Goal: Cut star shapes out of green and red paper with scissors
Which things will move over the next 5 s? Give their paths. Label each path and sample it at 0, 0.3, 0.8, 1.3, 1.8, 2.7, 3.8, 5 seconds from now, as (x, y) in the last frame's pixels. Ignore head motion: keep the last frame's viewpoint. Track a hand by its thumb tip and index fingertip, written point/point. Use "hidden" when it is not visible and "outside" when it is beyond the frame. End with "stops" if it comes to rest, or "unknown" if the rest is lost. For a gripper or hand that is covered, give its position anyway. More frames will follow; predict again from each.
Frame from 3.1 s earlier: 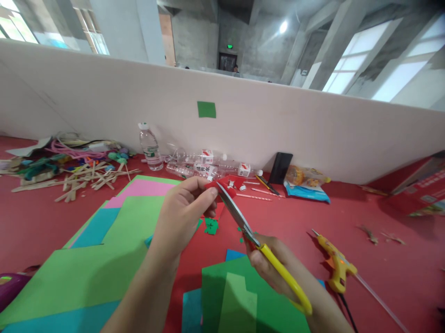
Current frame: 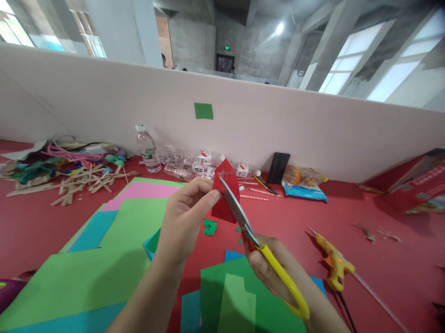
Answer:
red paper strip: (225, 191) (222, 189) (220, 183) (221, 189) (220, 188) (223, 190) (225, 191) (220, 193)
left hand: (219, 191)/(216, 202) (207, 185)/(209, 193) (214, 186)/(209, 193) (207, 186)/(207, 195) (211, 186)/(211, 195) (211, 187)/(211, 195) (213, 188)/(213, 197) (213, 191)/(212, 199)
right hand: (250, 252)/(259, 268) (251, 252)/(260, 265) (242, 251)/(251, 261) (249, 260)/(253, 271) (248, 257)/(254, 268) stops

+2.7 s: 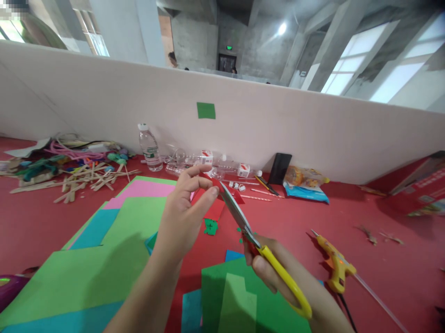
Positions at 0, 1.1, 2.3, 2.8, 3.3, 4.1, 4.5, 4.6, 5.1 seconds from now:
left hand: (214, 186)/(214, 195) (216, 188)/(216, 197) (216, 191)/(214, 198) (216, 190)/(213, 199) (222, 194)/(215, 204) (221, 191)/(217, 199) (222, 191)/(221, 195) stops
right hand: (252, 258)/(256, 270) (249, 252)/(260, 265) (251, 255)/(258, 267) (250, 256)/(256, 266) (255, 255)/(263, 266) (248, 251)/(256, 268) stops

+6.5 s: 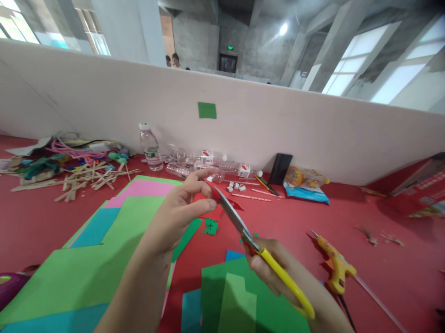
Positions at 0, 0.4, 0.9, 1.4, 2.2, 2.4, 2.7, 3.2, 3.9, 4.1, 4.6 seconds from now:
yellow-handled scissors: (259, 250) (259, 248) (257, 246) (257, 247) (260, 247) (260, 246) (262, 247) (263, 249) (263, 248) (264, 250) (268, 251)
red paper strip: (224, 198) (224, 194) (222, 176) (231, 169) (232, 173) (232, 173) (231, 172) (231, 173) stops
left hand: (218, 201)/(211, 205) (218, 196)/(212, 200) (221, 188)/(218, 194) (219, 185)/(218, 190) (219, 190)/(217, 196) (219, 190)/(217, 196) (218, 190)/(217, 197) (217, 191)/(216, 197) (217, 192)/(217, 197) (215, 190)/(215, 199) (219, 191)/(217, 200)
right hand: (251, 258)/(260, 270) (250, 253)/(258, 271) (243, 249)/(252, 262) (246, 252)/(255, 265) (252, 254)/(259, 265) (253, 255)/(259, 266) (254, 254)/(261, 265) (252, 255)/(262, 267) (254, 255)/(260, 264) (255, 256)/(263, 266) (259, 260)/(267, 269)

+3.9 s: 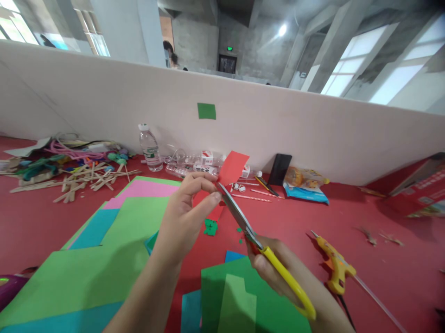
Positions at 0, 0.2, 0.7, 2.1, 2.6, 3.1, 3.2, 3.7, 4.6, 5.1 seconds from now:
yellow-handled scissors: (262, 249) (264, 251) (268, 252) (263, 248) (263, 249) (264, 250) (265, 250) (273, 244) (308, 208) (297, 209)
red paper strip: (230, 174) (228, 175) (228, 176) (218, 174) (214, 173) (213, 174) (214, 174) (217, 180) (259, 208) (256, 204)
left hand: (217, 192)/(216, 198) (215, 191)/(214, 199) (218, 192)/(217, 201) (225, 192)/(223, 203) (224, 193)/(223, 202) (224, 194)/(223, 202) (224, 194)/(222, 202) (224, 195)/(221, 200) (241, 230)/(237, 234) (256, 224)/(254, 224)
right hand: (253, 256)/(260, 265) (254, 256)/(262, 267) (258, 260)/(266, 270) (252, 253)/(257, 266) (251, 255)/(258, 267) (252, 254)/(261, 265) (254, 255)/(261, 265) (264, 248)/(268, 264) (278, 211)/(290, 224) (268, 216)/(279, 224)

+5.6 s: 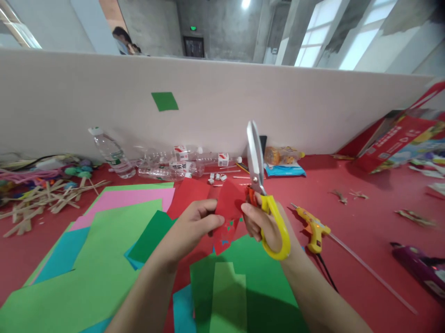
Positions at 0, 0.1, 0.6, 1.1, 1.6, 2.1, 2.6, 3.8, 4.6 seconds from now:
yellow-handled scissors: (264, 194) (269, 192) (258, 207) (239, 232) stops
red paper strip: (230, 213) (231, 212) (205, 186) (191, 181) (189, 183) (187, 182) (185, 182) (186, 188) (188, 193)
left hand: (227, 218)/(219, 226) (232, 218)/(226, 226) (209, 192)/(204, 199) (195, 194)/(193, 200) (193, 196)/(190, 202) (192, 195)/(191, 200) (191, 195)/(190, 202) (188, 193)/(188, 197) (197, 193)/(198, 191)
right hand: (239, 204)/(254, 220) (242, 203)/(259, 219) (239, 224)/(247, 226) (226, 253)/(237, 250) (226, 257)/(235, 254) (224, 254)/(234, 255) (222, 257)/(234, 255) (228, 259)/(240, 254) (225, 254)/(233, 257)

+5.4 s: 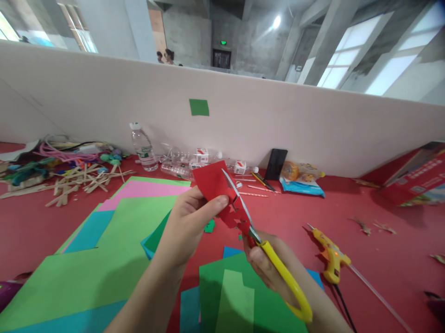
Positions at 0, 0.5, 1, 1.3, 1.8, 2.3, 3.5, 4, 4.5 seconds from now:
red paper strip: (220, 192) (218, 186) (214, 181) (212, 184) (212, 185) (213, 185) (210, 181) (207, 183) (207, 184)
left hand: (229, 196)/(230, 194) (220, 187)/(218, 189) (222, 188)/(217, 190) (219, 189)/(210, 194) (217, 195)/(213, 202) (218, 197)/(213, 204) (213, 186)/(214, 203) (212, 190)/(211, 204) (210, 191)/(206, 202)
right hand: (246, 246)/(258, 263) (255, 245)/(267, 262) (248, 243)/(257, 257) (248, 247)/(259, 259) (251, 255)/(256, 263) (250, 251)/(260, 262) (245, 249)/(251, 264) (244, 252)/(255, 266) (244, 254)/(257, 264)

